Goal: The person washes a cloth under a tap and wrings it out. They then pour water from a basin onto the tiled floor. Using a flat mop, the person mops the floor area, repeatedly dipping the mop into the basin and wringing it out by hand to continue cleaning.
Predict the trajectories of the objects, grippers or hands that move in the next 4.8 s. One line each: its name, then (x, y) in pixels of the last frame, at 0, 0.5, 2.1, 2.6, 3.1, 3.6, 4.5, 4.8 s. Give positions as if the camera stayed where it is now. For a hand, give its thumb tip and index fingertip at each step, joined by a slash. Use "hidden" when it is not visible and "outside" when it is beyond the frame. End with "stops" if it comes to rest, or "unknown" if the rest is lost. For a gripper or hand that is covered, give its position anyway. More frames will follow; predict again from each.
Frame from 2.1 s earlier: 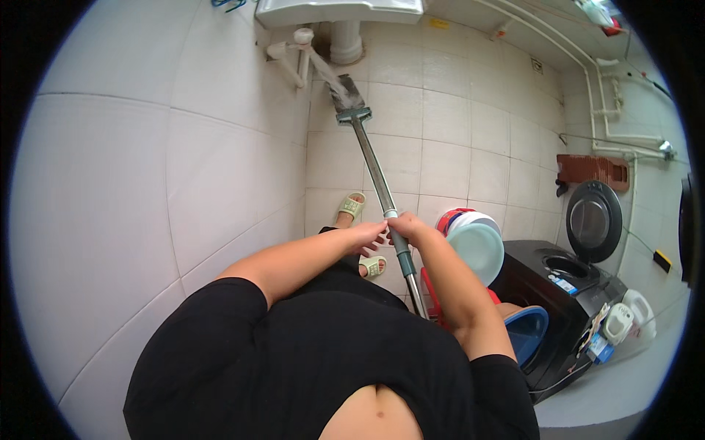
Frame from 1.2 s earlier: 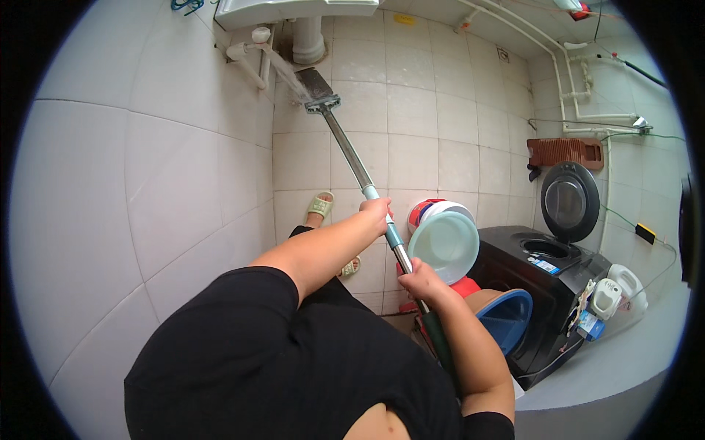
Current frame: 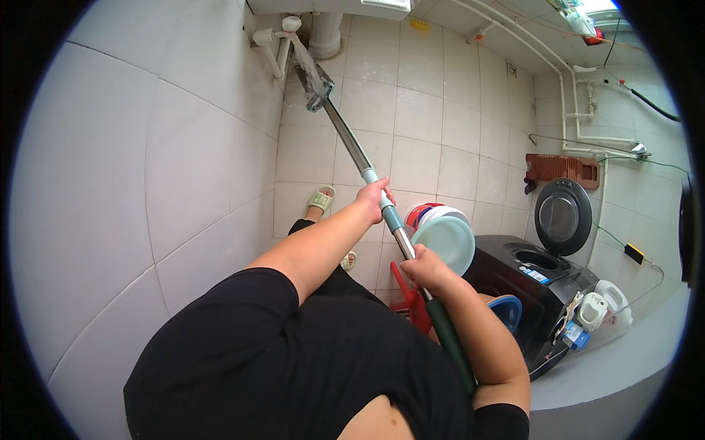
flat mop with teal head and metal pole: (361, 161) (356, 153) (354, 165) (356, 167) (359, 161) (367, 164) (411, 228) (438, 254)
left hand: (388, 180)/(386, 187) (375, 169)/(373, 176) (370, 183)/(371, 193) (372, 185)/(372, 194) (376, 183)/(375, 191) (381, 189)/(382, 195) (362, 174)/(359, 188) (369, 73)/(382, 91)
right hand: (407, 266)/(411, 262) (393, 262)/(398, 259) (383, 256)/(384, 253) (389, 263)/(395, 255) (385, 246)/(396, 241) (382, 245)/(384, 247) (434, 362)/(442, 351) (454, 409)/(461, 406)

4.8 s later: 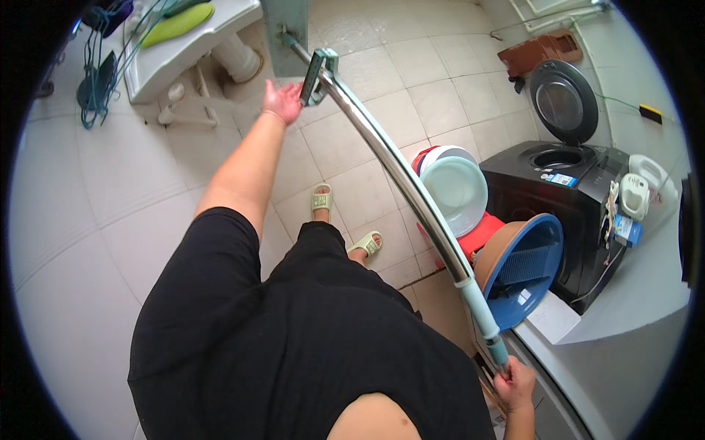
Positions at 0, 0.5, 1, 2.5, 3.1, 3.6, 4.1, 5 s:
flat mop with teal head and metal pole: (430, 214) (452, 260) (470, 294) (518, 325) (512, 318) (475, 300) (464, 282) (454, 278)
left hand: (271, 81)/(298, 86) (352, 73)/(352, 89) (370, 62)/(371, 77) (427, 57)/(427, 74) (423, 56)/(423, 76) (430, 49)/(421, 74) (427, 71)/(444, 95) (322, 64)/(303, 50)
right hand: (502, 373)/(507, 369) (490, 383)/(494, 386) (488, 391)/(493, 387) (519, 404)/(524, 405) (524, 395)/(524, 400) (467, 384)/(474, 380) (456, 371)/(460, 369) (452, 371)/(456, 369)

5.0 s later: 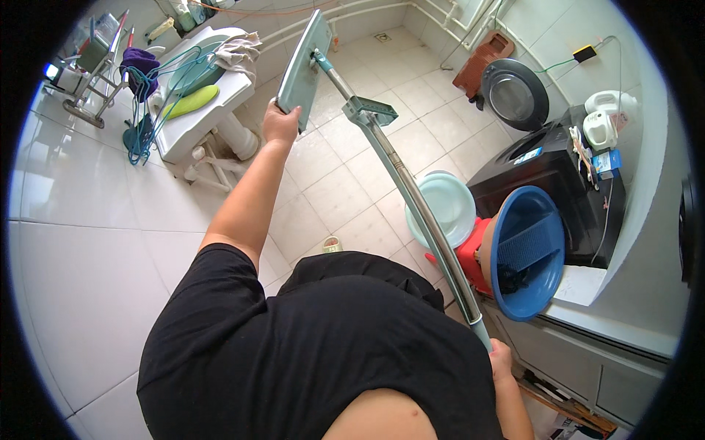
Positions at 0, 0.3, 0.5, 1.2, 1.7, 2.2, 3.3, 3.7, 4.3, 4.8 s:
flat mop with teal head and metal pole: (433, 231) (431, 225) (417, 222) (414, 217) (415, 240) (420, 246) (417, 236) (416, 229) (418, 228) (412, 231)
left hand: (298, 108)/(284, 101) (371, 157)/(376, 170) (415, 189)/(414, 201) (420, 211)/(426, 220) (427, 234)/(426, 242) (431, 250)/(432, 258) (435, 239)/(438, 248) (441, 240)/(439, 244) (451, 250)/(450, 254) (447, 252)/(448, 258)
right hand: (479, 349)/(484, 348) (477, 332)/(484, 328) (459, 308)/(471, 293) (465, 309)/(465, 304) (458, 303)/(472, 281) (460, 305)/(477, 274) (455, 300)/(450, 299) (455, 298)/(457, 296) (457, 291)/(460, 289) (451, 291)/(453, 289)

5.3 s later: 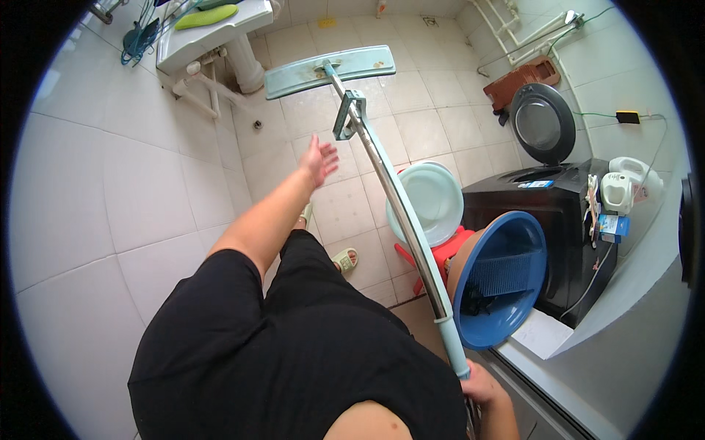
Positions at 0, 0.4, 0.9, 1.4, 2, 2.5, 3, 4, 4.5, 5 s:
flat mop with teal head and metal pole: (412, 225) (417, 244) (432, 253) (430, 256) (379, 255) (343, 218) (342, 209) (334, 205) stops
left hand: (313, 134)/(333, 145) (332, 88)/(342, 93) (368, 98)/(375, 100) (315, 82)/(306, 75) (302, 134)/(299, 128) (364, 236)/(367, 244) (368, 226)/(368, 233) (341, 208)/(351, 213) (357, 230)/(356, 234) (351, 229)/(349, 233)
right hand: (450, 383)/(450, 371) (456, 385)/(464, 373) (453, 374)/(461, 369) (446, 387)/(448, 384) (419, 353)/(423, 346) (365, 273)/(375, 262) (366, 272)/(374, 269) (362, 266)/(358, 269) (361, 287)/(365, 285) (361, 281)/(366, 284)

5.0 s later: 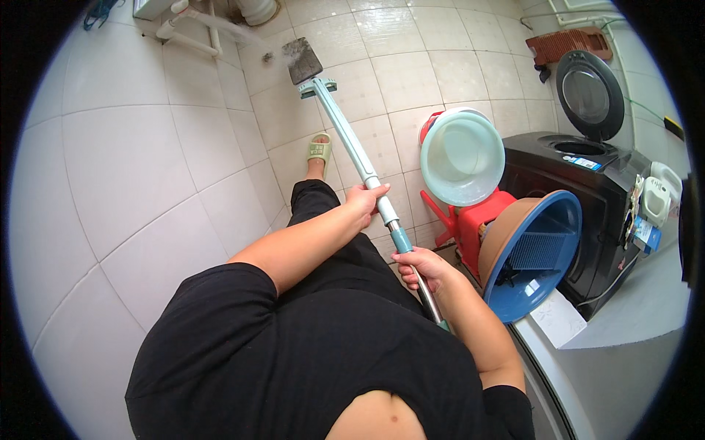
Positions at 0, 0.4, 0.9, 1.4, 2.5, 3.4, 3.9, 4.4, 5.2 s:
flat mop with teal head and metal pole: (362, 161) (360, 159) (359, 158) (365, 158) (363, 157) (364, 164) (361, 159) (364, 161) (396, 194)
left hand: (383, 185)/(380, 188) (375, 178)/(382, 182) (378, 178)/(380, 185) (371, 174)/(382, 177) (380, 161)/(379, 169) (380, 170)/(380, 177) (374, 163)/(373, 170) (372, 166)/(376, 170) (315, 106)/(332, 121)
right hand: (396, 257)/(401, 259) (395, 256)/(402, 259) (394, 257)/(402, 259) (401, 253)/(404, 256) (400, 257)/(402, 256) (401, 255)/(400, 257) (398, 253)/(397, 258) (399, 252)/(402, 257) (457, 364)/(461, 349)

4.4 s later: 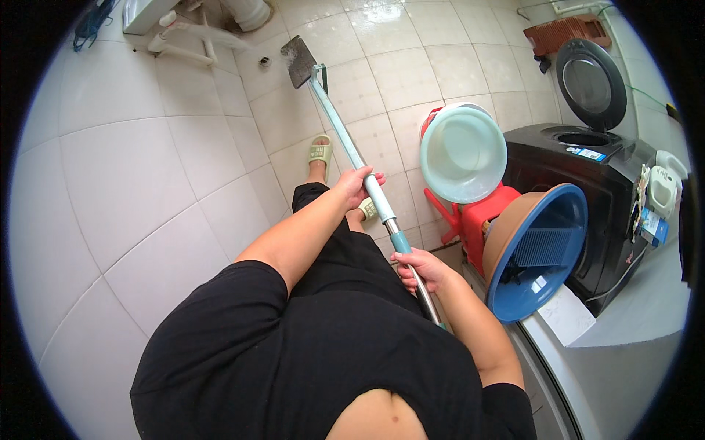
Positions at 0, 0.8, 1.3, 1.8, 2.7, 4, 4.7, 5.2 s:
flat mop with teal head and metal pole: (359, 163) (392, 196) (399, 232) (445, 263) (427, 276) (441, 290) (452, 296) (448, 290)
left hand: (369, 167)/(373, 171) (309, 109)/(328, 123) (326, 85)/(356, 91) (349, 16)/(414, 33) (387, 60)/(387, 67) (383, 77)/(383, 70) (406, 93)/(409, 93) (408, 80)/(403, 94)
right hand: (397, 255)/(400, 260) (455, 369)/(461, 353) (449, 314)/(452, 285) (437, 303)/(421, 283) (421, 306)/(421, 275) (451, 300)/(438, 312) (464, 272)/(434, 305) (456, 276)/(435, 296)

